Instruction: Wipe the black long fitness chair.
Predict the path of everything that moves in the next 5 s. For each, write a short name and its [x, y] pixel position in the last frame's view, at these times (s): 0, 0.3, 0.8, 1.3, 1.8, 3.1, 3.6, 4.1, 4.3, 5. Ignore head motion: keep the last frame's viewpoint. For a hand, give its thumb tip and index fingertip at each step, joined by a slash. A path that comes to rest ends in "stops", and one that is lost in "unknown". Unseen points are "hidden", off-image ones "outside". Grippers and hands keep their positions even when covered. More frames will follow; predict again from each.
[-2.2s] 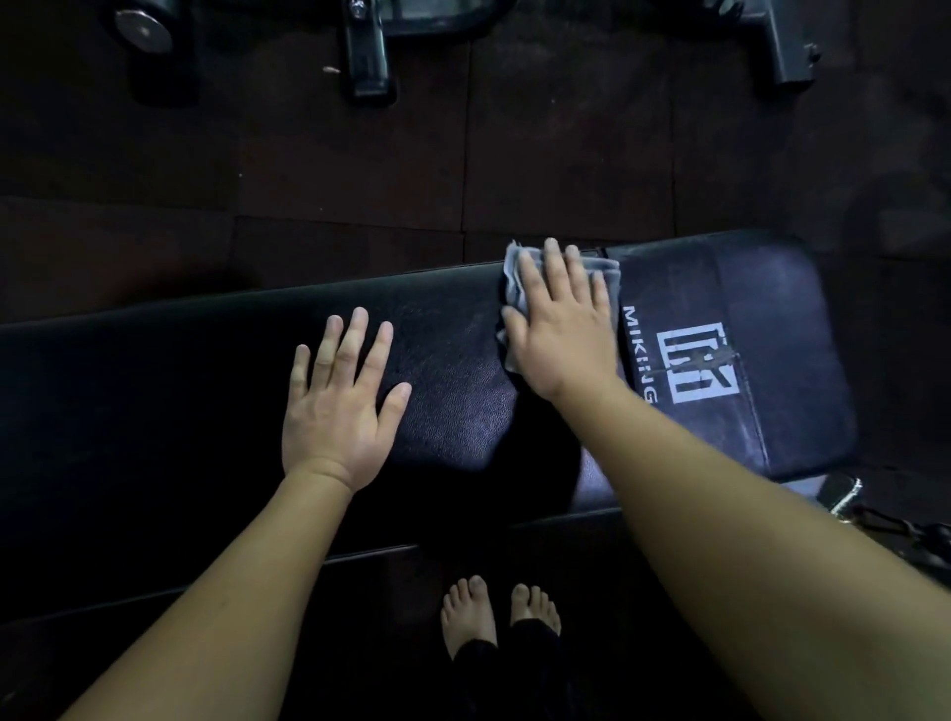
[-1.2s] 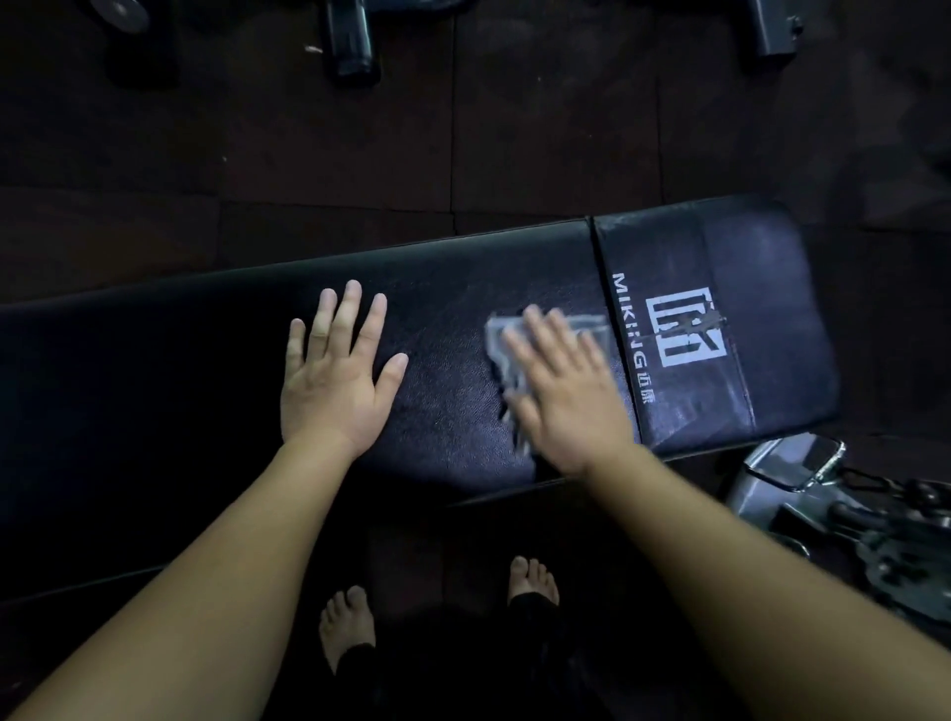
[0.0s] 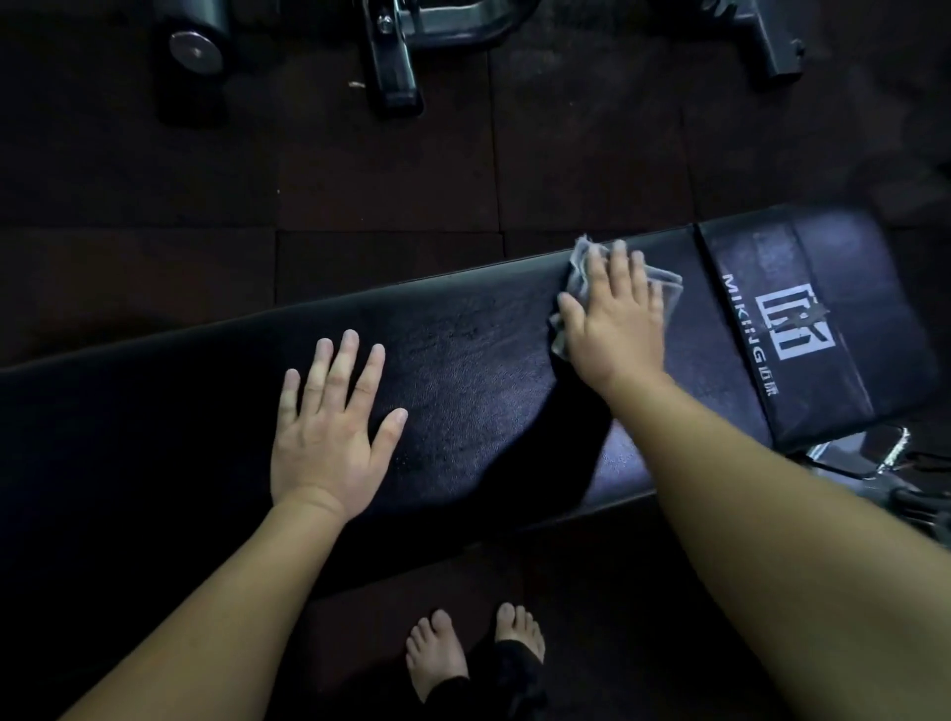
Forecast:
gray folded cleaning cloth: [615, 297] [465, 330] [465, 338] [477, 338] [489, 328] [653, 334] [544, 350] [349, 399] [424, 319] [299, 391]
left hand: [395, 409]/[366, 348] [395, 410]/[367, 350] [394, 411]/[367, 349] [393, 410]/[366, 350] [395, 410]/[367, 351] [396, 409]/[367, 348] [332, 421]/[307, 354] [202, 444]/[175, 382] [204, 447]/[174, 381] [207, 449]/[178, 383]
right hand: [565, 294]/[598, 248] [433, 352]/[431, 290] [435, 362]/[436, 299] [443, 360]/[447, 297] [459, 355]/[455, 291] [605, 341]/[624, 289] [499, 363]/[515, 304] [323, 433]/[312, 367] [369, 317]/[402, 266] [253, 426]/[263, 353]

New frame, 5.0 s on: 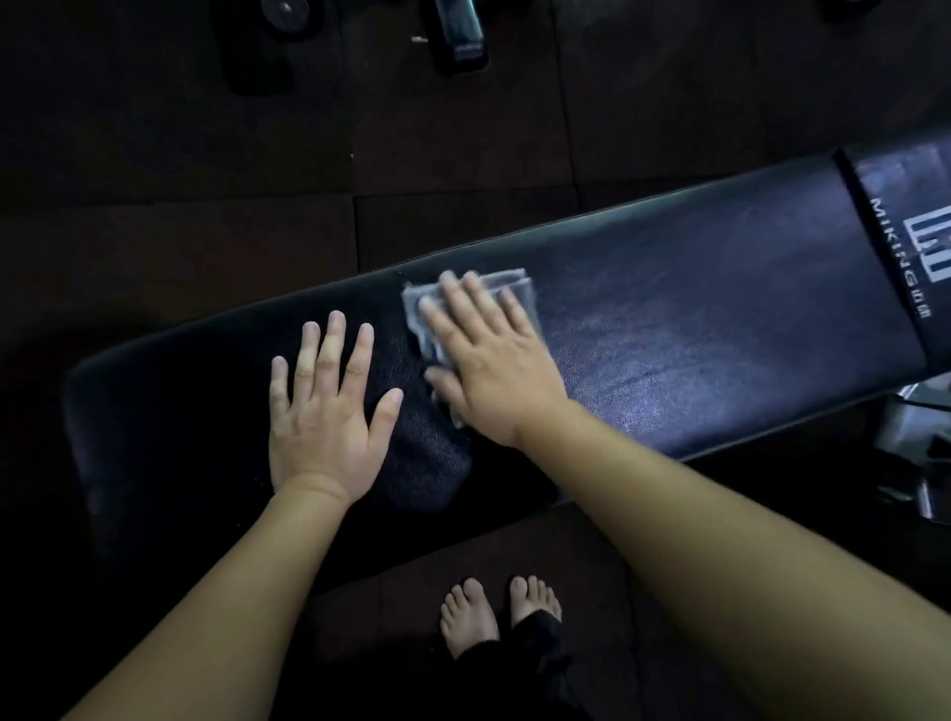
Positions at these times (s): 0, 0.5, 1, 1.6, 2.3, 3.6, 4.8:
gray folded cleaning cloth: [471, 332] [513, 433] [513, 411] [352, 363] [385, 335] [447, 391] [275, 349]
left hand: [391, 390]/[356, 328] [389, 389]/[354, 327] [391, 387]/[354, 327] [262, 427]/[227, 366] [261, 430]/[225, 370] [259, 431]/[225, 369] [155, 471]/[125, 407]
right hand: [431, 367]/[433, 296] [462, 456]/[476, 384] [464, 433]/[479, 359] [301, 393]/[305, 318] [352, 371]/[342, 301] [387, 403]/[423, 336] [215, 370]/[234, 301]

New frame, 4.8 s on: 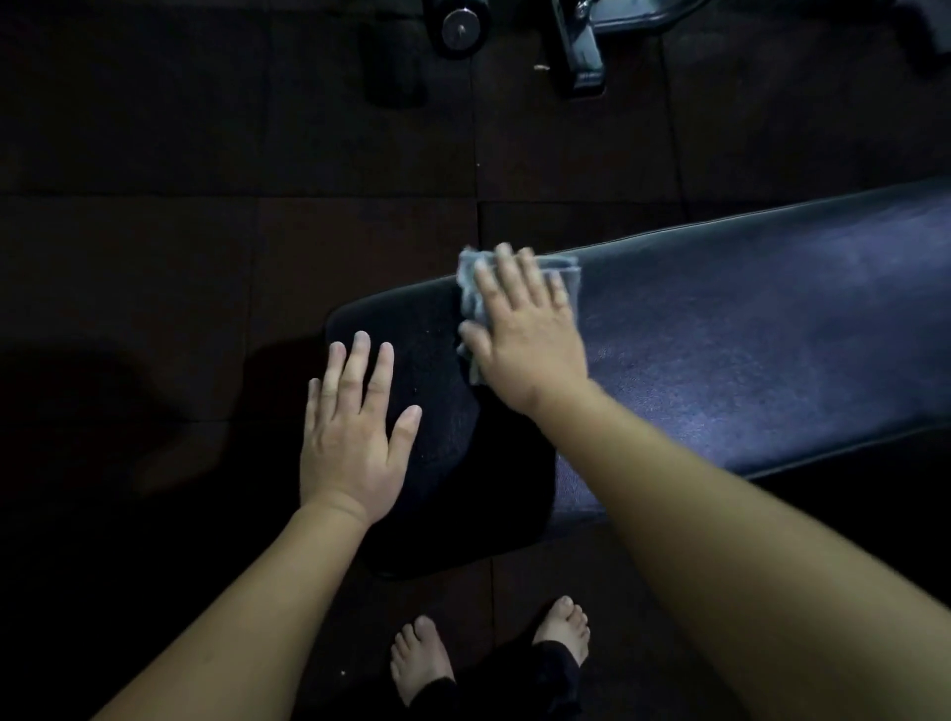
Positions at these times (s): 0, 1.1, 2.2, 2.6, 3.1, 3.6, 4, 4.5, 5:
gray folded cleaning cloth: [519, 305] [414, 376] [389, 317] [392, 334] [389, 338] [393, 360] [424, 389] [409, 465] [172, 552]
left hand: [410, 407]/[379, 349] [339, 456]/[324, 388] [342, 485]/[330, 412] [350, 506]/[330, 429] [355, 544]/[337, 461] [359, 560]/[339, 476] [364, 555]/[341, 476] [355, 554]/[337, 479] outside/[43, 588]
right hand: [467, 320]/[482, 261] [385, 407]/[373, 347] [337, 340]/[342, 276] [342, 359]/[345, 292] [336, 368]/[342, 294] [340, 398]/[348, 320] [374, 423]/[374, 347] [376, 487]/[366, 438] [154, 571]/[171, 460]

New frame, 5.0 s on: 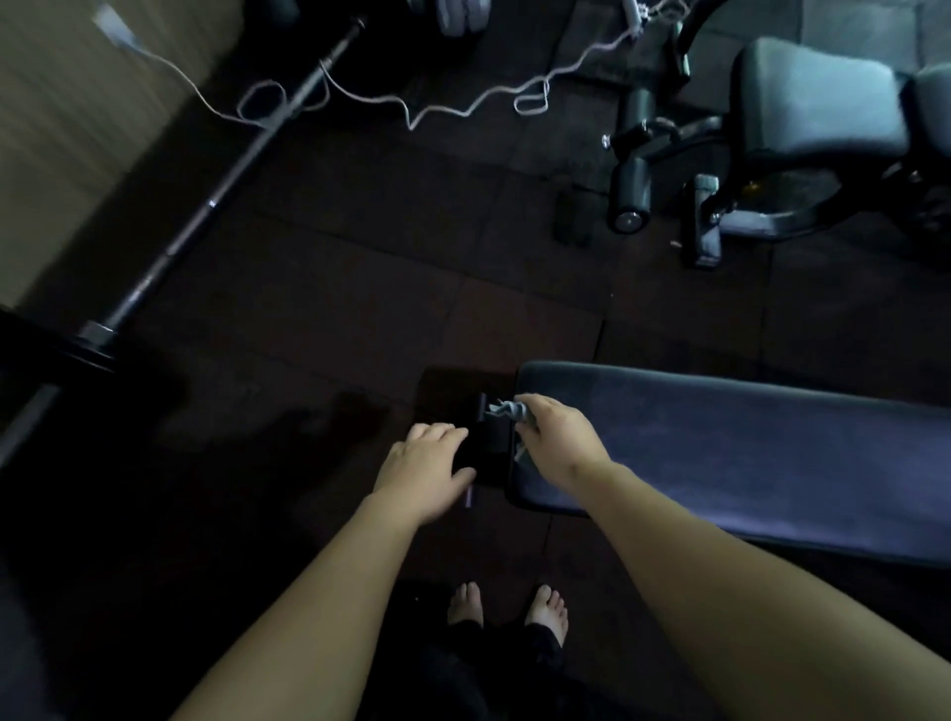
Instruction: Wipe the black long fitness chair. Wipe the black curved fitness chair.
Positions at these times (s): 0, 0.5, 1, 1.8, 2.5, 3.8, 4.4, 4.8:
gray folded cleaning cloth: [517, 419] [415, 315] [404, 156] outside outside outside outside outside
left hand: [473, 461]/[465, 419] [360, 361]/[360, 322] [342, 165]/[350, 140] outside outside outside outside outside
right hand: [520, 420]/[519, 395] [414, 315]/[418, 304] [395, 131]/[400, 131] outside outside outside outside outside

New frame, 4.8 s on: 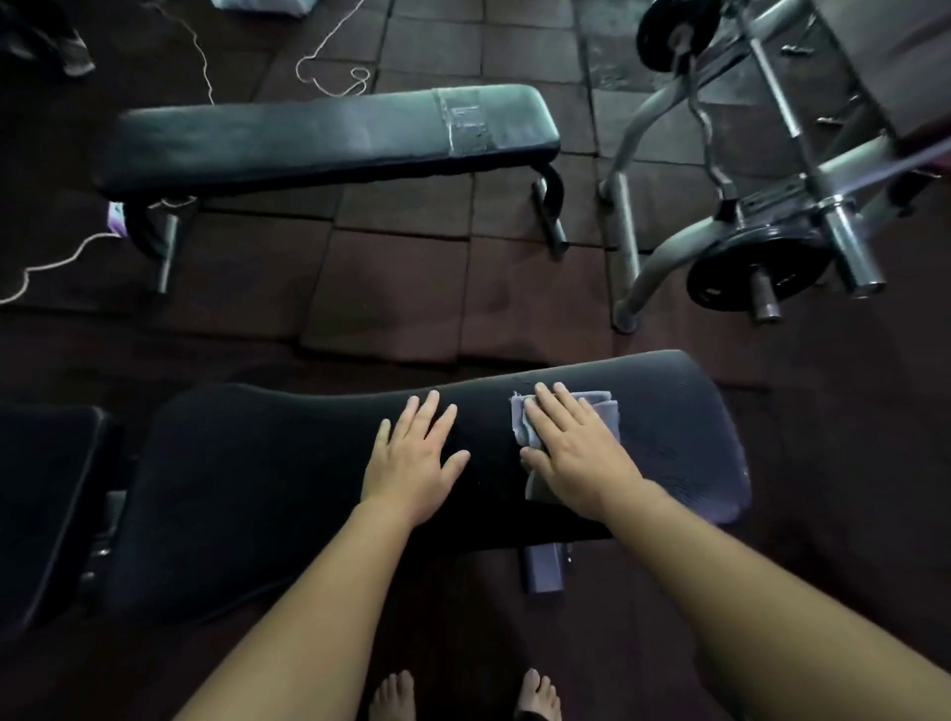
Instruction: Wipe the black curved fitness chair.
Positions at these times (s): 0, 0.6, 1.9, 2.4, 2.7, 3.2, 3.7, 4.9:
gray folded cleaning cloth: [566, 436] [579, 389] [641, 390] [627, 387] [512, 405] [524, 396] [688, 452] [490, 471]
left hand: [464, 446]/[450, 398] [459, 453]/[447, 406] [459, 450]/[447, 406] [429, 451]/[416, 407] [427, 451]/[415, 408] [427, 452]/[415, 408] [427, 451]/[413, 408] [398, 456]/[394, 411]
right hand: [525, 446]/[533, 400] [535, 389]/[553, 348] [589, 393]/[618, 347] [578, 388]/[602, 346] [466, 407]/[493, 363] [478, 402]/[500, 369] [633, 441]/[691, 411] [448, 475]/[474, 421]

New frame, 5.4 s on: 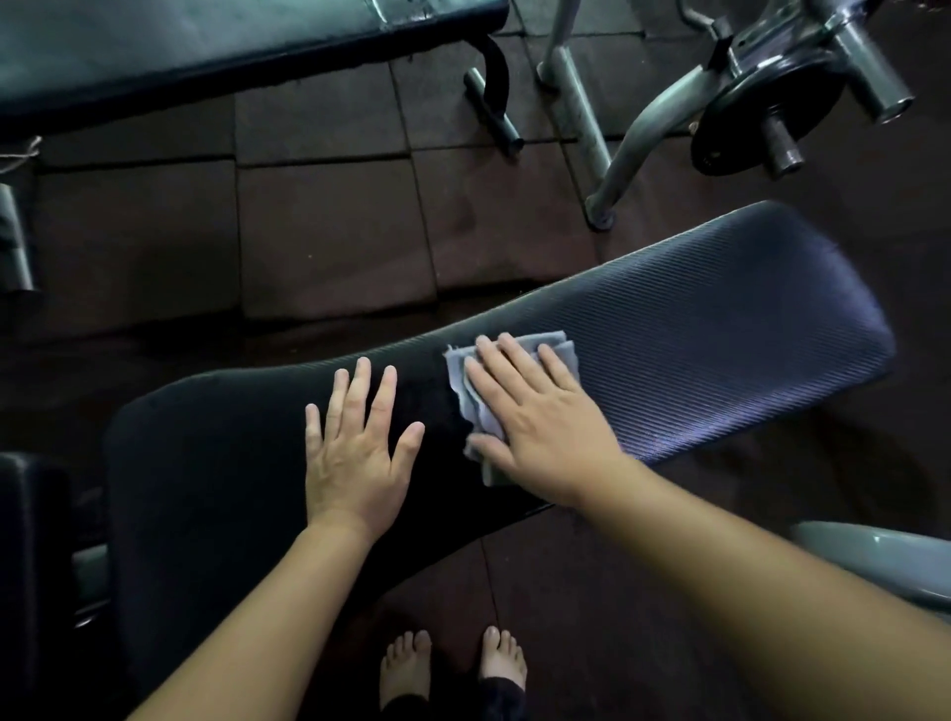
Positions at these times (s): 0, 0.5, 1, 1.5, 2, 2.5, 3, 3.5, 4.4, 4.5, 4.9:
gray folded cleaning cloth: [513, 395] [489, 412] [510, 435] [520, 426] [407, 473] [352, 468] [345, 462] [339, 467] [339, 398] [260, 434] [280, 401]
left hand: [412, 424]/[384, 369] [400, 441]/[378, 385] [399, 443]/[377, 387] [395, 443]/[373, 388] [293, 466]/[275, 410] [264, 499]/[250, 440] [266, 500]/[251, 441] [264, 502]/[249, 444] [135, 529]/[129, 468] [107, 532]/[101, 471] [26, 567]/[11, 504]
right hand: [476, 434]/[480, 357] [453, 453]/[447, 378] [483, 486]/[475, 405] [490, 470]/[488, 391] [368, 527]/[367, 441] [308, 513]/[316, 431] [301, 502]/[316, 421] [297, 509]/[312, 425] [279, 406]/[332, 346] [199, 462]/[241, 391] [227, 408]/[272, 351]

